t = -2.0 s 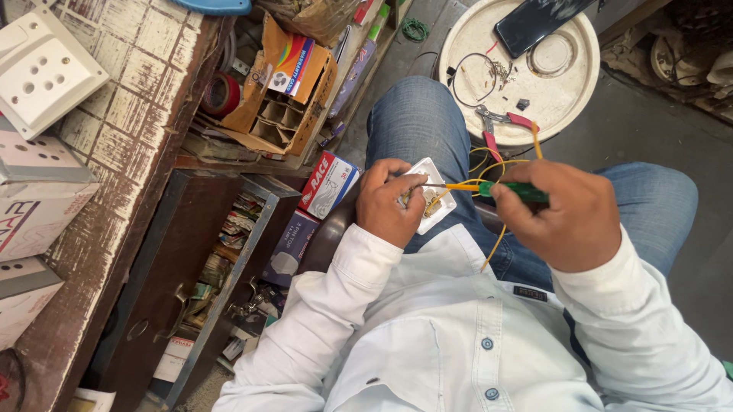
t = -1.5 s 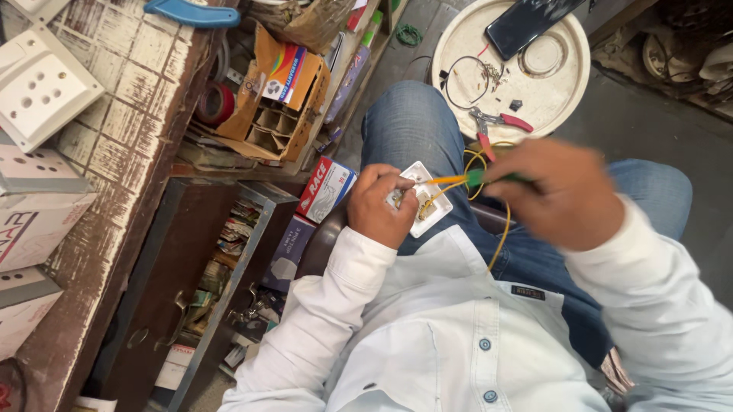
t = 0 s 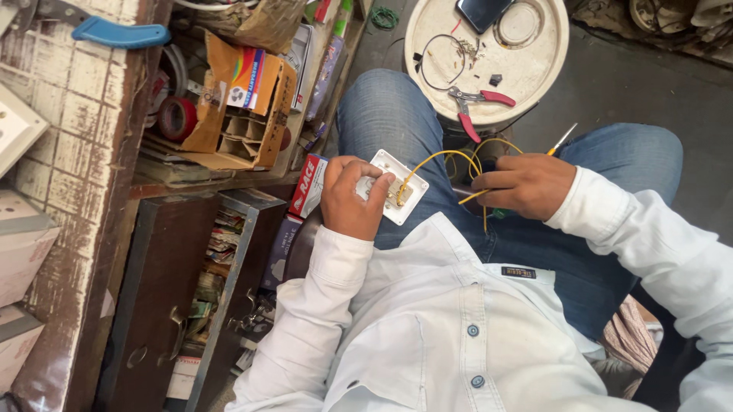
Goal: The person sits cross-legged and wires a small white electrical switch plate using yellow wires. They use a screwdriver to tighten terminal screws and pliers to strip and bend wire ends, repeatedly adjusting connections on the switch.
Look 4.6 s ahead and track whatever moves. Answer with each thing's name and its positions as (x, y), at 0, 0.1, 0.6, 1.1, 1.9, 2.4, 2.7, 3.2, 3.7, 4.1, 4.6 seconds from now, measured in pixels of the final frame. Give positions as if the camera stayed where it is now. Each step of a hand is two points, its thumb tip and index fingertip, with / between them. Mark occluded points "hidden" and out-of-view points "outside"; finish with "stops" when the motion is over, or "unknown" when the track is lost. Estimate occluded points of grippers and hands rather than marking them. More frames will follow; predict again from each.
white switch plate with deep rim: (393, 187) (395, 187) (402, 182) (401, 181) (399, 184) (397, 184) (395, 186) (394, 184) (400, 181) (398, 178) (397, 172)
green and yellow screwdriver: (541, 161) (542, 161) (482, 176) (479, 159) (474, 166) (473, 174) (471, 176) (465, 180) (454, 170) (523, 141) (465, 162)
yellow wire: (444, 153) (444, 154) (467, 132) (473, 112) (470, 110) (470, 118) (462, 120) (456, 117) (419, 126) (405, 139) (379, 157)
yellow wire: (479, 193) (478, 194) (447, 152) (421, 149) (416, 158) (420, 150) (416, 152) (415, 152) (426, 137) (437, 165) (441, 175)
left hand: (389, 176)/(376, 175) (391, 178)/(377, 175) (378, 182)/(385, 161) (385, 184)/(389, 164) (379, 174)/(383, 166) (379, 187)/(384, 167) (387, 180)/(379, 178) (389, 182)/(378, 167) (389, 179)/(380, 170) (387, 178)/(381, 164) (387, 172)/(385, 155)
right hand: (503, 204)/(480, 201) (503, 203)/(478, 201) (454, 184)/(448, 174) (437, 183)/(425, 167) (435, 192)/(420, 172) (426, 188)/(427, 171) (428, 193)/(423, 173) (421, 193)/(419, 177) (441, 175)/(427, 157) (480, 128)/(473, 134) (483, 172)/(474, 152)

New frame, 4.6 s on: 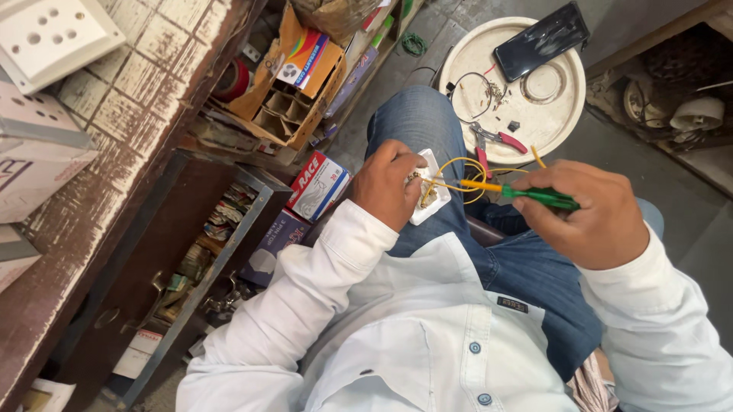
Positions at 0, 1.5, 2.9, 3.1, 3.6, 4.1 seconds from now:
green and yellow screwdriver: (506, 190) (483, 183) (485, 180) (480, 186) (474, 190) (506, 174)
left hand: (417, 185)/(420, 167) (420, 181)/(428, 171) (424, 187)/(430, 174) (423, 187)/(434, 170) (420, 190)/(433, 151) (425, 187)/(426, 152)
right hand: (522, 204)/(518, 183) (494, 202)/(496, 177) (481, 199)/(488, 165) (480, 202)/(495, 187) (477, 194)/(485, 192) (489, 196)/(488, 157)

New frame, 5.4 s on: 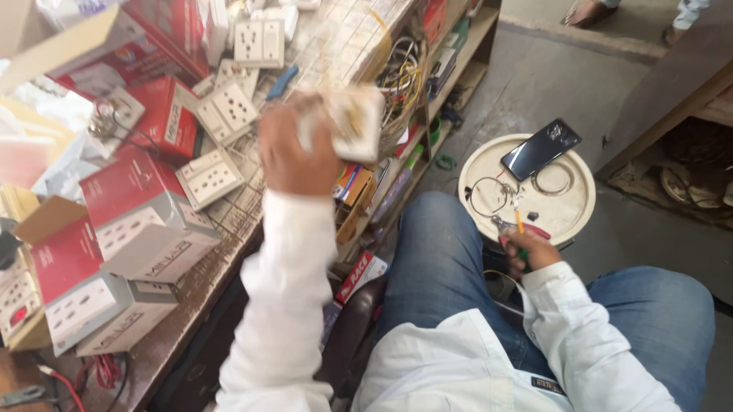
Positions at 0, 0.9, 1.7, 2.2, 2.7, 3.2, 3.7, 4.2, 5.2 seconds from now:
white switch plate with deep rim: (347, 122) (357, 10) (357, 10) (357, 10) hidden hidden hidden hidden hidden
flat white switch and socket plate: (227, 112) hidden (446, 280) (443, 275) (444, 267) stops
green and yellow screwdriver: (521, 232) (518, 234) (480, 261) (470, 269) (490, 297) (511, 257) (536, 224) (540, 213) (540, 213)
red-handled wire stripper pliers: (511, 228) (511, 228) (511, 228) (511, 228) (511, 228) (511, 228) (511, 228) (513, 233) (488, 277)
yellow wire: hidden hidden hidden hidden (503, 271) (485, 304) (501, 297) (495, 296) (472, 299)
left hand: (320, 129)/(315, 117) (203, 124)/(187, 104) (417, 263)/(431, 265) (437, 288)/(435, 249) (461, 271)/(476, 267) (431, 269)/(442, 274) (481, 303)/(489, 301) (470, 287)/(478, 285) (468, 276)/(460, 264)
right hand: (511, 229)/(511, 234) (520, 229)/(505, 229) (476, 264)/(463, 263) (454, 285)/(465, 271) (499, 284)/(494, 311) (511, 264)/(500, 268) (508, 255)/(524, 231) (502, 252)/(516, 217) (495, 289)/(487, 261)

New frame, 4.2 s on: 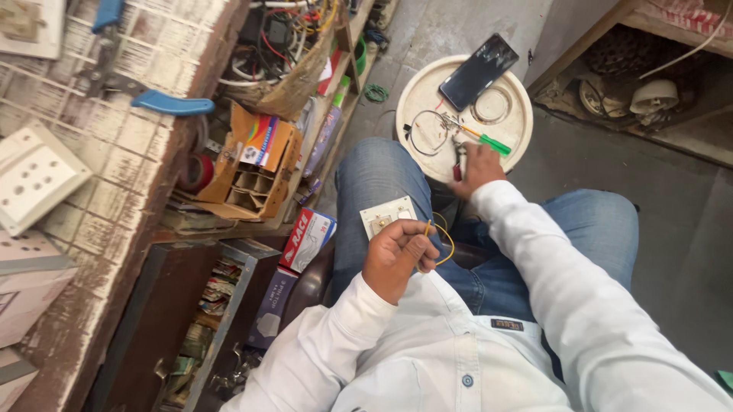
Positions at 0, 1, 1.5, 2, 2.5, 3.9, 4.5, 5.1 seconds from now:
flat white switch and socket plate: (388, 221) (388, 221) (388, 221) (388, 221) (388, 221) (403, 223) stops
red-handled wire stripper pliers: (460, 162) (444, 226) (449, 214) (462, 164) stops
yellow wire: (450, 244) (426, 256) (428, 264) (449, 242) hidden (416, 234) stops
left hand: (423, 237)/(430, 233) (420, 230)/(410, 217) (408, 229)/(385, 252) (424, 240)/(430, 226) (454, 231)/(455, 218) (398, 244)/(402, 223) (406, 246)/(393, 236) (401, 245)/(397, 228)
right hand: (450, 184)/(463, 143) (450, 239)/(440, 209) (446, 248)/(434, 210) (450, 172)/(467, 142) (451, 242)/(443, 242) (425, 243)/(429, 239) (420, 245)/(422, 241) (419, 245)/(420, 241)

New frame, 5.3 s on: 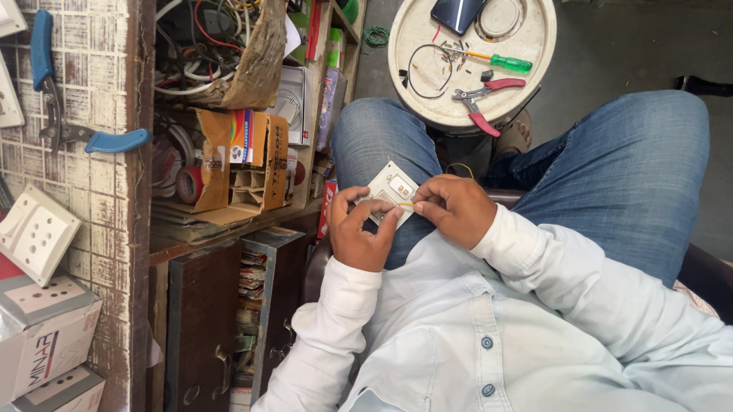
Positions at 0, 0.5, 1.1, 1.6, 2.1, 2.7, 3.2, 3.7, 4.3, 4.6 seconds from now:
flat white switch and socket plate: (392, 195) (392, 193) (390, 193) (391, 194) (366, 177) (358, 161) stops
green and yellow screwdriver: (495, 59) (495, 59) (495, 59) (495, 59) (492, 68) (501, 54) (396, 197) (382, 210) (358, 220) (389, 214)
yellow wire: (408, 205) (407, 208) (405, 205) (427, 203) (405, 175) (393, 165) (394, 165) (396, 164) (393, 164) (398, 170)
left hand: (400, 214)/(388, 209) (398, 214)/(390, 207) (399, 217)/(384, 199) (391, 213)/(395, 202) (385, 197)/(374, 187) (376, 183)/(367, 173) (377, 182)/(368, 173) (376, 185)/(373, 176) stops
right hand: (419, 208)/(419, 202) (419, 210)/(419, 205) (417, 208)/(417, 204) (437, 168)/(440, 170) (506, 74)/(512, 65) (509, 50)/(516, 37) (444, 189)/(440, 177) (435, 188)/(439, 177) (424, 204)/(436, 189) (432, 181)/(446, 197)

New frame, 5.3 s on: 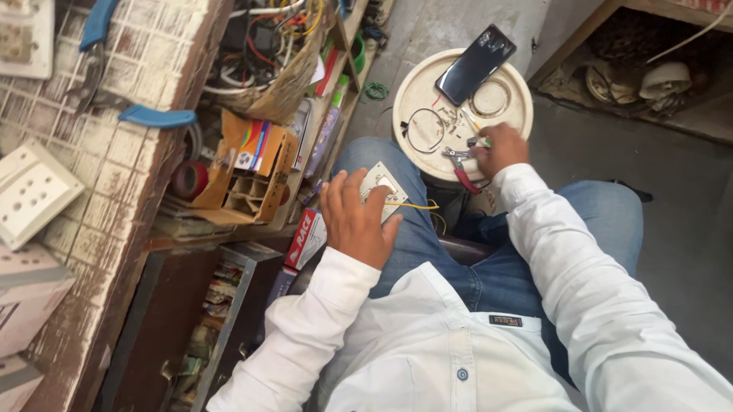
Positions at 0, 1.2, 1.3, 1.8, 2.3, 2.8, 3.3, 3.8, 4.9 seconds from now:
flat white switch and socket plate: (380, 191) (392, 218) (393, 220) (393, 220) (393, 220) (393, 220) (393, 220) (393, 220) hidden
red-handled wire stripper pliers: (462, 160) (459, 138) (465, 136) (448, 226) (449, 231) (444, 224) (439, 220) (450, 207) (498, 204)
yellow wire: (416, 206) (424, 199) (423, 188) (414, 186) (432, 197) (418, 188) (421, 183) (410, 150) (448, 165)
left hand: (397, 221)/(386, 191) (408, 207)/(404, 197) (411, 200)/(404, 191) (414, 181)/(410, 179) (430, 206)/(419, 195) (427, 185)/(431, 175) (424, 187)/(430, 172) (402, 155)/(421, 139) (437, 177)/(446, 160)
right hand: (476, 151)/(483, 133) (450, 171)/(465, 125) (452, 166)/(469, 120) (459, 246)/(435, 214) (458, 252)/(437, 224) (450, 243)/(428, 214) (447, 236)/(432, 218) (456, 239)/(429, 202) (498, 225)/(492, 158)

